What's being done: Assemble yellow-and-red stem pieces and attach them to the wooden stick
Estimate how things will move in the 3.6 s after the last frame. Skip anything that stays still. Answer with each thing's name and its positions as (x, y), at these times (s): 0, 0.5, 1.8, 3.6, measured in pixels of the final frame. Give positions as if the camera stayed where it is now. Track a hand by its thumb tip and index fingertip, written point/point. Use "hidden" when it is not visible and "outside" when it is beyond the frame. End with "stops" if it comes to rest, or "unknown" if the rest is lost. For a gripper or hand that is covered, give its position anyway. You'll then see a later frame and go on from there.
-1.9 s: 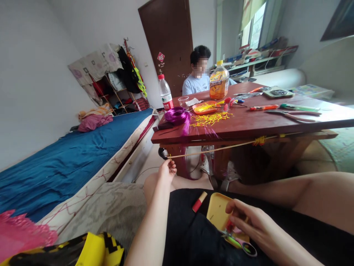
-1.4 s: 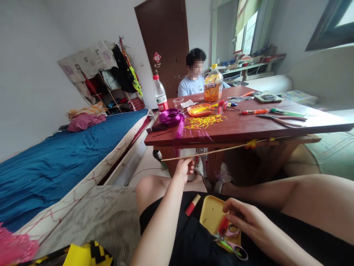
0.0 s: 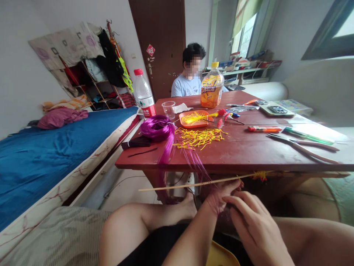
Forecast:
left hand: (239, 178)/(241, 178) (215, 184)/(213, 182) (183, 211)/(177, 196) (174, 232)/(176, 236)
right hand: (232, 206)/(220, 193) (229, 217)/(218, 211) unknown

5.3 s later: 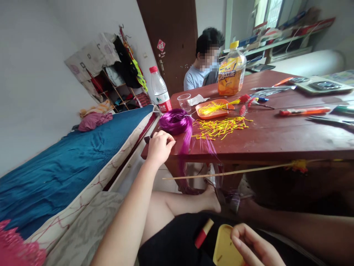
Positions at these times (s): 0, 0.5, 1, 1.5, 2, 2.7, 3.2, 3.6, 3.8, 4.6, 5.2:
thin dark wire: hidden (176, 199) outside outside outside outside outside outside outside outside outside
left hand: (174, 141)/(175, 144) (176, 193)/(177, 194) outside outside outside outside outside outside outside outside outside

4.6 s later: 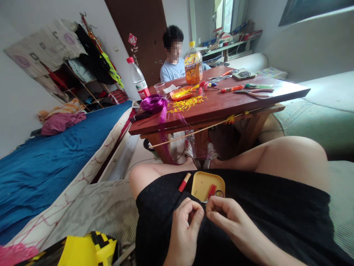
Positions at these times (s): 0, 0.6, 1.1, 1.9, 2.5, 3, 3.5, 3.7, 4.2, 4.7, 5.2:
thin dark wire: (205, 211) (204, 211) (203, 211) (199, 208) (199, 207) (199, 206) (200, 205) (199, 205) (201, 206) (202, 209) (202, 211)
left hand: (203, 206)/(204, 220) (204, 206)/(202, 221) (203, 207)/(202, 222) (196, 202)/(200, 217) (197, 200)/(199, 217) (197, 200)/(199, 216) (199, 206)/(203, 213) (197, 206)/(200, 212) (196, 206)/(200, 213) (199, 210)/(202, 217) (200, 210)/(203, 218)
right hand: (206, 211)/(214, 221) (205, 212)/(213, 221) (205, 212)/(213, 221) (203, 207)/(206, 217) (203, 208)/(204, 214) (203, 205)/(204, 214) (204, 204)/(205, 212) (205, 203)/(205, 212) (204, 205)/(205, 212) (205, 210)/(206, 215) (204, 212)/(205, 216)

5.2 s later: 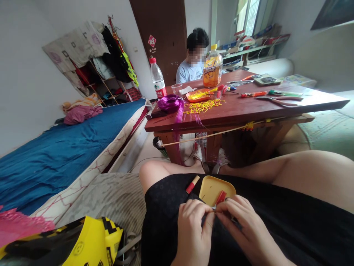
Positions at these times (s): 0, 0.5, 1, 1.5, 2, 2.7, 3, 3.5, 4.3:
red lighter: (221, 197) (221, 197) (221, 197) (221, 197) (221, 197) (221, 197) (225, 194) (231, 187) (228, 201)
thin dark wire: (215, 211) (215, 210) (216, 211) (216, 212) (212, 209) (206, 193) (206, 193) (209, 196) (213, 201)
left hand: (213, 211)/(215, 219) (213, 211)/(215, 219) (213, 211)/(215, 219) (212, 211)/(215, 219) (209, 206)/(211, 215) (206, 189)/(207, 206) (207, 192)/(207, 210) (212, 205)/(211, 227) (212, 199)/(215, 216)
right hand: (218, 213)/(219, 218) (219, 212)/(219, 216) (220, 213)/(220, 219) (220, 214)/(222, 221) (228, 202)/(228, 196) (219, 170)/(220, 169) (208, 199)/(206, 193) (221, 193)/(215, 190) (225, 189)/(220, 211)

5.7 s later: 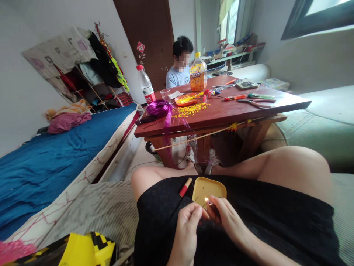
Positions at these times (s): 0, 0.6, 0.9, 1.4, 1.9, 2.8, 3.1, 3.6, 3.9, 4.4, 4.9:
red lighter: (212, 208) (213, 207) (215, 183) (211, 187) (206, 192) stops
thin dark wire: (204, 205) (204, 205) (200, 203) (191, 199) (194, 198) (193, 199) (190, 199) (195, 206) (203, 211) (207, 213) (208, 214)
yellow-and-red stem piece: hidden hidden hidden hidden hidden (196, 111) (201, 114) (197, 219) (209, 215) stops
left hand: (202, 205)/(207, 219) (203, 205)/(208, 219) (198, 202)/(205, 217) (190, 198)/(196, 210) (193, 198)/(198, 210) (193, 198)/(199, 213) (190, 197)/(194, 209) (194, 201)/(197, 201) (203, 209)/(207, 220) (209, 215)/(210, 226) (211, 216)/(212, 228)
right hand: (211, 194)/(211, 215) (211, 196)/(208, 214) (213, 178)/(210, 192) (202, 197)/(201, 193) (202, 119)/(199, 118) (194, 114)/(194, 110) (200, 119)/(199, 124) (207, 214)/(202, 220) (216, 207)/(210, 210) (218, 212)/(213, 216) (214, 217)/(211, 217)

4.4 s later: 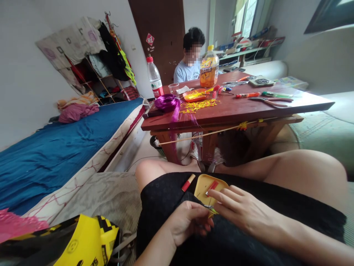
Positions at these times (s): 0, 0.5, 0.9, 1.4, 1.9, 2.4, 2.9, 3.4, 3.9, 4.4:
thin dark wire: (210, 207) (211, 208) (211, 203) (212, 205) (213, 205) (212, 207) (210, 207) (213, 208) (209, 197) (208, 191)
yellow-and-red stem piece: (212, 210) (211, 210) (214, 203) (215, 202) (216, 202) (216, 203) (214, 198) (217, 203) (212, 199) hidden
left hand: (212, 209)/(212, 220) (214, 211)/(214, 221) (213, 206)/(212, 216) (215, 209)/(216, 218) (218, 212)/(216, 217) (215, 215)/(212, 222) (215, 211)/(212, 215) (209, 215)/(212, 214) (210, 203)/(209, 204) (210, 197)/(211, 203)
right hand: (221, 207)/(216, 211) (216, 212)/(213, 211) (213, 204)/(217, 212) (210, 206)/(212, 215) (210, 204)/(212, 214) (213, 205)/(215, 215) (217, 224)/(201, 207) (230, 227)/(211, 231) (214, 200)/(205, 204) (205, 189)/(206, 195)

